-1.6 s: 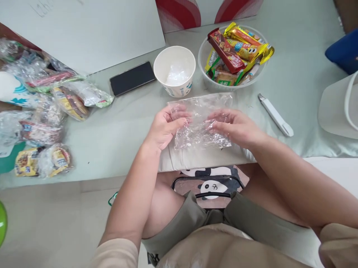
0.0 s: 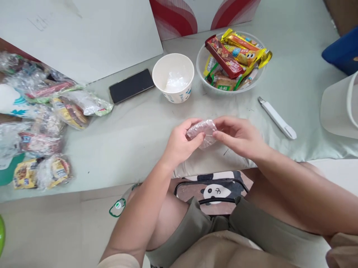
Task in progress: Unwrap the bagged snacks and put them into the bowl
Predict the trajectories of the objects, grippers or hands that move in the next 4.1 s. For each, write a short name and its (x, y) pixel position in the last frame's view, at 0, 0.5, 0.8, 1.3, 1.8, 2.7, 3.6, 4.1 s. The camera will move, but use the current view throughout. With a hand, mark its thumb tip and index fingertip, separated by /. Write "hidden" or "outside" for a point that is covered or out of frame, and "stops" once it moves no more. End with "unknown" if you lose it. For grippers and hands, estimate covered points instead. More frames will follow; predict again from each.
clear plastic wrap: (202, 132) (172, 53) hidden hidden hidden hidden hidden hidden
clear plastic snack wrap: (93, 103) (93, 103) (93, 103) (87, 106) (120, 101) (199, 118) (190, 128) (194, 140)
green snack bar: hidden hidden hidden hidden hidden (212, 103) (194, 124) (198, 129)
white utility knife: (278, 118) (278, 118) (278, 118) (278, 118) (278, 118) (236, 130) (261, 129) (266, 138)
left hand: (206, 135)/(205, 124) (181, 118)/(180, 123) (164, 116)/(165, 125) (65, 123)/(83, 147) (113, 118)/(113, 109) (205, 120)/(197, 107) (181, 129)/(174, 117) (173, 121)/(173, 126)
right hand: (208, 137)/(207, 132) (188, 76)/(181, 71) (160, 84)/(165, 81) (91, 124)/(74, 100) (133, 145)/(116, 121) (244, 141)/(238, 148) (252, 135)/(255, 121) (216, 156)/(211, 162)

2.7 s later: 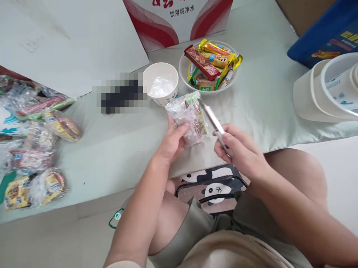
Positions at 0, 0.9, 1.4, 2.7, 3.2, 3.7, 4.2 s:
clear plastic snack wrap: (187, 119) (180, 130) (185, 140) (197, 145) (203, 130) (202, 148) (193, 150)
white snack packet: hidden hidden hidden (192, 148) (203, 132) (198, 120) (189, 124)
green snack bar: (196, 104) (184, 125) (187, 129) (200, 134) (202, 133) (205, 132) (194, 133)
red snack bar: hidden hidden (185, 136) (202, 141) (204, 141) (206, 141) (198, 140)
white utility knife: (215, 125) (241, 122) (239, 128) stops
left hand: (190, 119)/(184, 109) (172, 131)/(164, 120) (164, 124)/(163, 128) (171, 142)/(165, 138) (156, 130)/(153, 127) (168, 138)/(169, 132) (165, 129)/(168, 116)
right hand: (226, 135)/(223, 142) (237, 129)/(237, 117) (206, 153)/(202, 159) (241, 149)/(231, 158) (250, 134)/(249, 141) (247, 134)/(234, 135) (208, 140)/(198, 122)

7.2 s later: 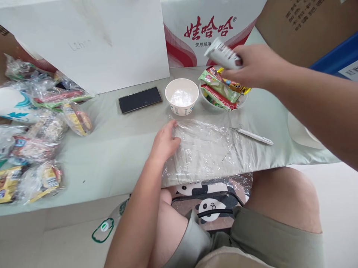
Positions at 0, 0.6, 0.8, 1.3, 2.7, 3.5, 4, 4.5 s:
clear plastic snack wrap: (206, 149) (205, 151) (201, 150) (210, 144) (210, 144) (210, 142) (204, 145) (217, 147)
white snack packet: (223, 55) (227, 74) (232, 77) stops
left hand: (174, 140)/(177, 121) (175, 138)/(178, 119) (174, 138)/(177, 116) (175, 136)/(171, 113) (185, 133)/(177, 124) (179, 132)/(170, 117) (188, 136)/(180, 112) (202, 138)/(206, 136)
right hand: (218, 80)/(229, 75) (243, 87)/(235, 88) (247, 114)/(250, 109) (258, 116)/(259, 119) (239, 130)/(238, 130) (244, 132)/(240, 130) (213, 142)/(206, 124) (216, 147)/(221, 148)

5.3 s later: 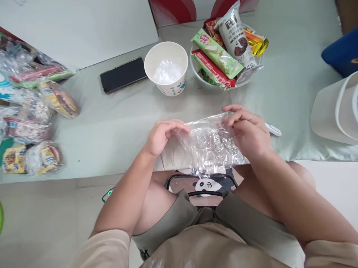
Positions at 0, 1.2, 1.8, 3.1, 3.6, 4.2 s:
clear plastic snack wrap: (210, 143) (203, 131) (205, 135) hidden hidden hidden
white paper cup with blue print: (167, 68) (167, 68) (167, 68) (167, 68) (186, 62) (286, 42)
clear plastic bowl of snacks: (227, 56) (227, 56) (227, 56) (227, 56) (245, 46) outside
left hand: (180, 123)/(187, 133) (176, 114)/(179, 124) (205, 133)/(195, 115) unknown
right hand: (229, 125)/(228, 127) (224, 123)/(224, 130) (213, 137)/(214, 131) (232, 98)/(232, 94) (238, 81)/(238, 79) (310, 45)/(326, 25)

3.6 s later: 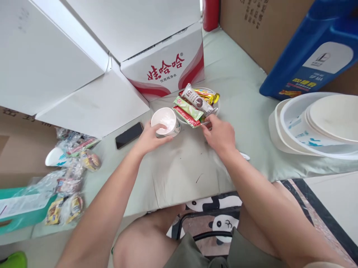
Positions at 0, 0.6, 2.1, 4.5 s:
white paper cup with blue print: (165, 123) (222, 99) hidden hidden
clear plastic bowl of snacks: (197, 107) (228, 69) stops
left hand: (172, 138)/(168, 130) (226, 113)/(221, 108) (147, 151)/(150, 157) (90, 169)/(94, 158)
right hand: (202, 126)/(203, 124) (235, 100)/(243, 85) (188, 158)/(187, 149) (54, 167)/(43, 167)

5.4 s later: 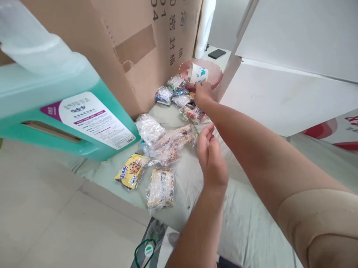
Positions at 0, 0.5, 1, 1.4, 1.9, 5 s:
pink ribbed bowl: (200, 76) (196, 62) (223, 122) hidden outside outside
white paper cup with blue print: (198, 74) (197, 58) (225, 118) hidden outside (349, 195)
plastic-wrapped green and white snack: hidden hidden (205, 132) outside outside outside
right hand: (192, 90)/(193, 91) (191, 77)/(191, 79) (237, 153)/(227, 152) outside outside outside

